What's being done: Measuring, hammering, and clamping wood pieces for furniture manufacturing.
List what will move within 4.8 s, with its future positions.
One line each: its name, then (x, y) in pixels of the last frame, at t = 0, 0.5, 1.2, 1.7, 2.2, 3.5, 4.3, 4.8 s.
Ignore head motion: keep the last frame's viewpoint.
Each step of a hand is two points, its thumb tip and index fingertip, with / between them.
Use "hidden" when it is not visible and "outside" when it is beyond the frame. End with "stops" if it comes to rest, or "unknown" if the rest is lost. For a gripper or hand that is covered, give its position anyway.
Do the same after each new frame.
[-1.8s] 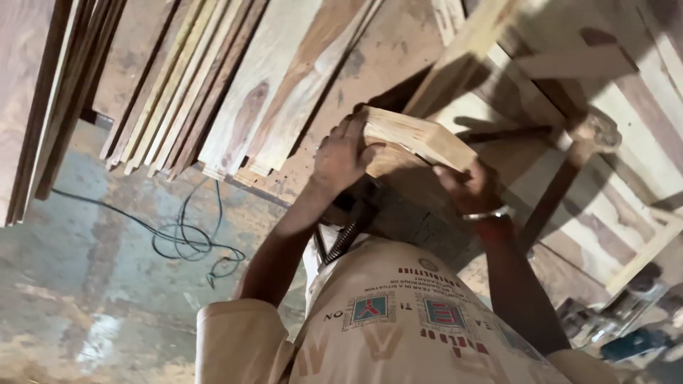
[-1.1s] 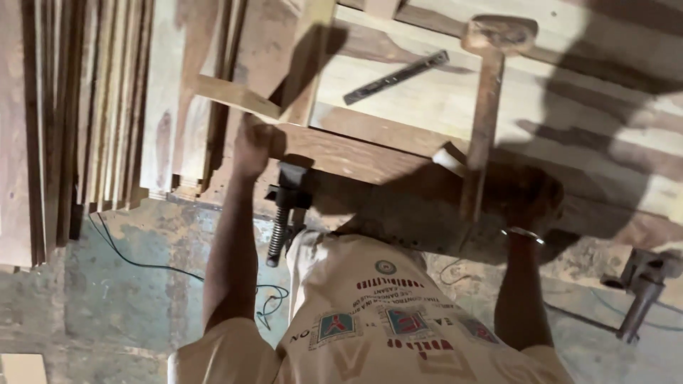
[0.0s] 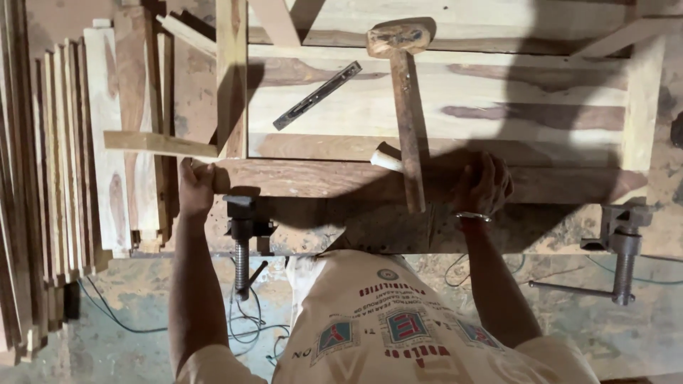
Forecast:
long dark wooden plank: (427, 181) (432, 180) (441, 188) (442, 185) (443, 186) (442, 185) stops
left hand: (210, 167)/(197, 153) (213, 169)/(197, 156) (209, 165)/(203, 169) stops
right hand: (466, 167)/(485, 154) (469, 168)/(486, 154) (480, 169)/(498, 154) stops

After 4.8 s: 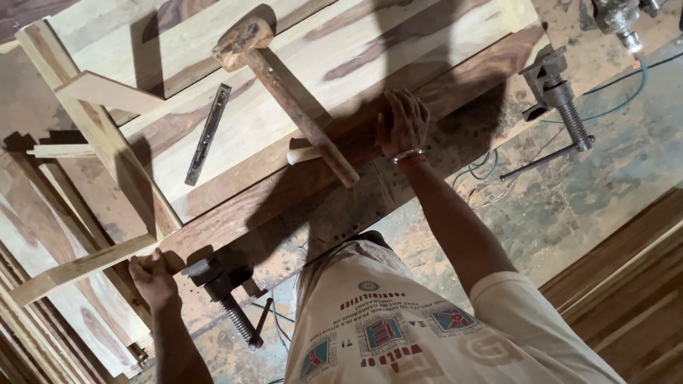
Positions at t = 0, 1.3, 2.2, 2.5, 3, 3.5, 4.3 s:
long dark wooden plank: (350, 147) (347, 148) (334, 147) (320, 151) (316, 149) (324, 154) (351, 147)
left hand: (157, 252)/(154, 260) (158, 250)/(154, 259) (157, 250)/(151, 246) (155, 252)/(154, 252) (158, 253)/(158, 253) (161, 252)/(156, 253) (163, 251)/(156, 266)
right hand: (382, 114)/(389, 91) (381, 114)/(388, 92) (369, 109)/(377, 92) (374, 108)/(383, 95) (376, 108)/(386, 94) (377, 107)/(388, 95) (385, 107)/(389, 92)

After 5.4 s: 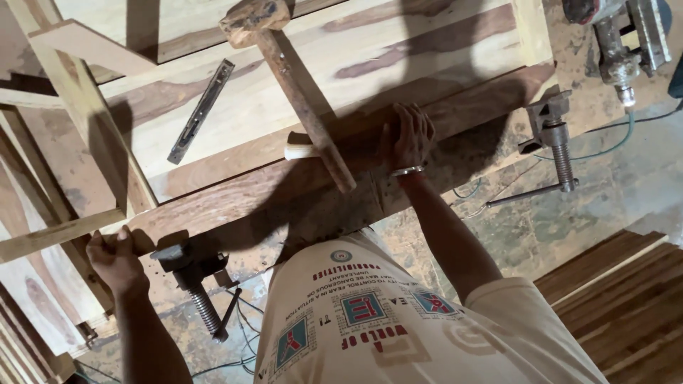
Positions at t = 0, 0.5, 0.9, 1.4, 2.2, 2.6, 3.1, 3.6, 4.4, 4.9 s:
long dark wooden plank: (347, 155) (347, 152) (349, 152) (352, 150) (338, 167) (347, 154) (351, 154) (338, 158) stops

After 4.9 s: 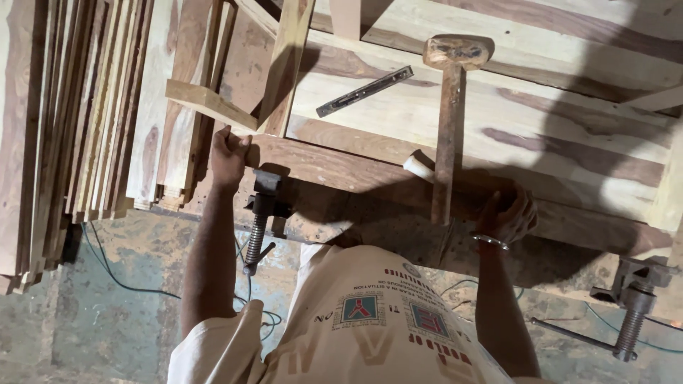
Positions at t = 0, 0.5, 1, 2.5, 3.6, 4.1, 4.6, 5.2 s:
metal screw bar clamp: (263, 213) (263, 213) (263, 213) (297, 224) (252, 217) (254, 232) (249, 233) (291, 222)
long dark wooden plank: (443, 192) (443, 190) (424, 188) stops
left hand: (248, 139)/(232, 128) (247, 136)/(232, 127) (248, 134)/(231, 125) (280, 237)/(288, 239) (215, 259)/(231, 248) (240, 292)/(236, 286) (180, 298)/(202, 292) (252, 235)/(261, 231)
right hand: (496, 192)/(515, 184) (496, 191)/(517, 184) (495, 187)/(513, 182) (307, 179)/(308, 144) (297, 184)/(300, 152) (310, 195)/(315, 157) (311, 201)/(317, 160) (295, 198)/(305, 155)

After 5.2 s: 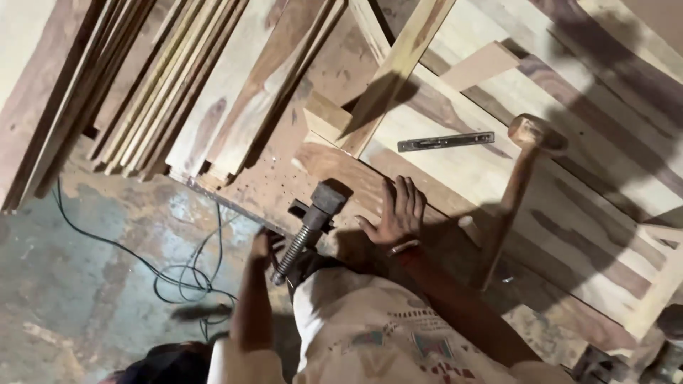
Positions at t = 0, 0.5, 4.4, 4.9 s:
thick wooden block: (327, 117) (327, 117) (278, 160) (270, 164)
left hand: (267, 226)/(275, 224) (269, 210)/(257, 208) (310, 156)/(300, 151) (311, 161)/(296, 157)

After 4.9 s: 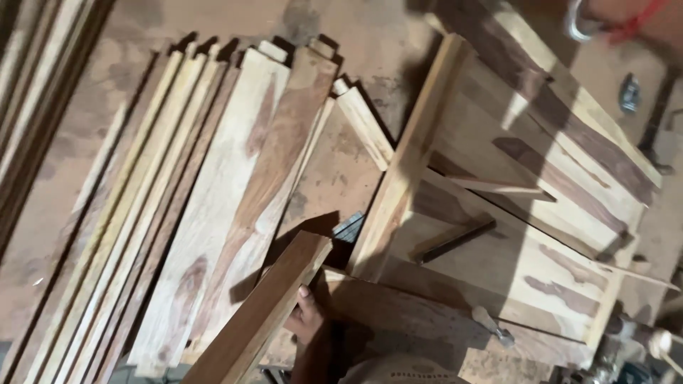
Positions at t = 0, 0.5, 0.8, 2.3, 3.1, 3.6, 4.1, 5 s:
wooden-handled mallet: hidden hidden (419, 153) hidden hidden (604, 193) (567, 316) outside
thick wooden block: (259, 311) (257, 323) (254, 334) (254, 333) (267, 326) (271, 305) (340, 259) (380, 281)
left hand: (304, 287)/(282, 279) (306, 284)/(287, 273) (306, 289)/(289, 275) (308, 289)/(295, 278) (322, 280)/(303, 276) (326, 275)/(311, 264) (363, 279)/(318, 267) (352, 301)/(333, 271)

